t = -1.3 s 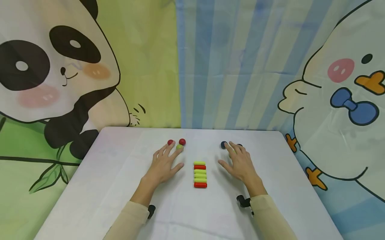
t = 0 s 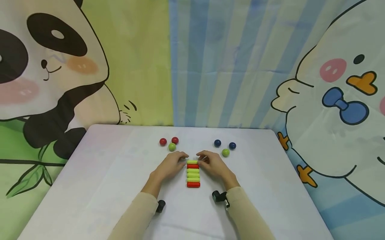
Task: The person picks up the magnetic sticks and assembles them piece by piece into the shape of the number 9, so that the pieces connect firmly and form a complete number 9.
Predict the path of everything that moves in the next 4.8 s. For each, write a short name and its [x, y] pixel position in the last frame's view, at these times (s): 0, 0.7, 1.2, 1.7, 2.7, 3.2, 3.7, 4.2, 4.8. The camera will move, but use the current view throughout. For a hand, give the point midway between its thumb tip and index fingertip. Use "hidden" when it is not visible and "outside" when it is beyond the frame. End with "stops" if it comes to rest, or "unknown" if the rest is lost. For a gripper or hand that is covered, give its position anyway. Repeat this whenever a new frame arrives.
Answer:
yellow magnetic stick: [192, 162] [192, 159] [193, 155] stops
blue magnetic ball: [217, 143] [217, 143] [217, 143] [217, 143] [217, 143] [213, 147] [210, 148] [207, 153] [203, 153]
left hand: [185, 161] [189, 160] [190, 155] stops
right hand: [196, 160] [195, 159] [196, 155] [197, 151] [214, 144] [211, 147] [208, 148] [205, 154] [201, 153]

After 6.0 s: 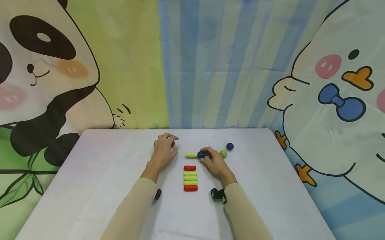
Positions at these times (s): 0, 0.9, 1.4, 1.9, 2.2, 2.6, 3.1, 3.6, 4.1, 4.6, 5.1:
red magnetic ball: [173, 143] [172, 143] [173, 144] [175, 146] [179, 149] [181, 152] stops
left hand: [175, 144] [171, 144] [173, 144] [175, 146] [179, 149] [182, 153] stops

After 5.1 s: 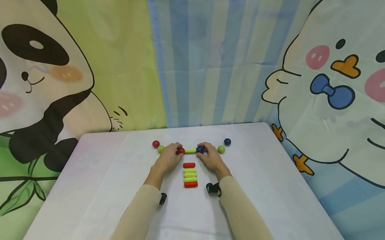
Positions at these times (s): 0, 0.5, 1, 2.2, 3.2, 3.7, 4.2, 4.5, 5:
red magnetic stick: [189, 165] [189, 165] [189, 165] [189, 165] [185, 161] [181, 161] [180, 158] stops
left hand: [181, 151] [180, 152] [185, 160] [189, 164] [184, 162] [180, 162] [179, 159] stops

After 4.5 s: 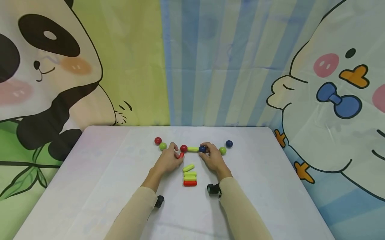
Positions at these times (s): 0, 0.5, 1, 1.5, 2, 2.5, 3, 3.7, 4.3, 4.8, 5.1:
left hand: [179, 156] [179, 156] [180, 157] [180, 157] [180, 157] [181, 157] [180, 157] [167, 143] [156, 138] stops
right hand: [199, 150] [199, 150] [198, 149] [198, 149] [198, 148] [191, 143] [187, 150] [181, 156] stops

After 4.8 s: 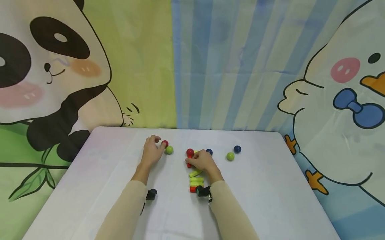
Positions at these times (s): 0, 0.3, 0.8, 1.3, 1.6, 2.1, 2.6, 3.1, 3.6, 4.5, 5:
red magnetic ball: [165, 144] [165, 144] [165, 144] [161, 144] [165, 148] [176, 163] [182, 167] [184, 167] stops
left hand: [160, 141] [160, 141] [162, 144] [160, 143] [164, 148] [176, 164] [182, 167] [182, 166] [183, 167] [186, 164] [186, 165]
right hand: [189, 163] [188, 163] [188, 161] [187, 159] [187, 158] [188, 158] [187, 161] [187, 161] [189, 154] [204, 151] [204, 150]

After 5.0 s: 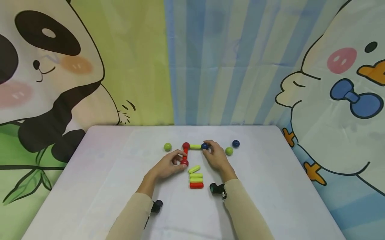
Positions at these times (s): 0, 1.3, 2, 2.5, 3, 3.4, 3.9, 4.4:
right hand: [202, 146] [198, 156] [193, 169] [193, 170] [193, 170] [196, 165] [197, 163] [195, 162]

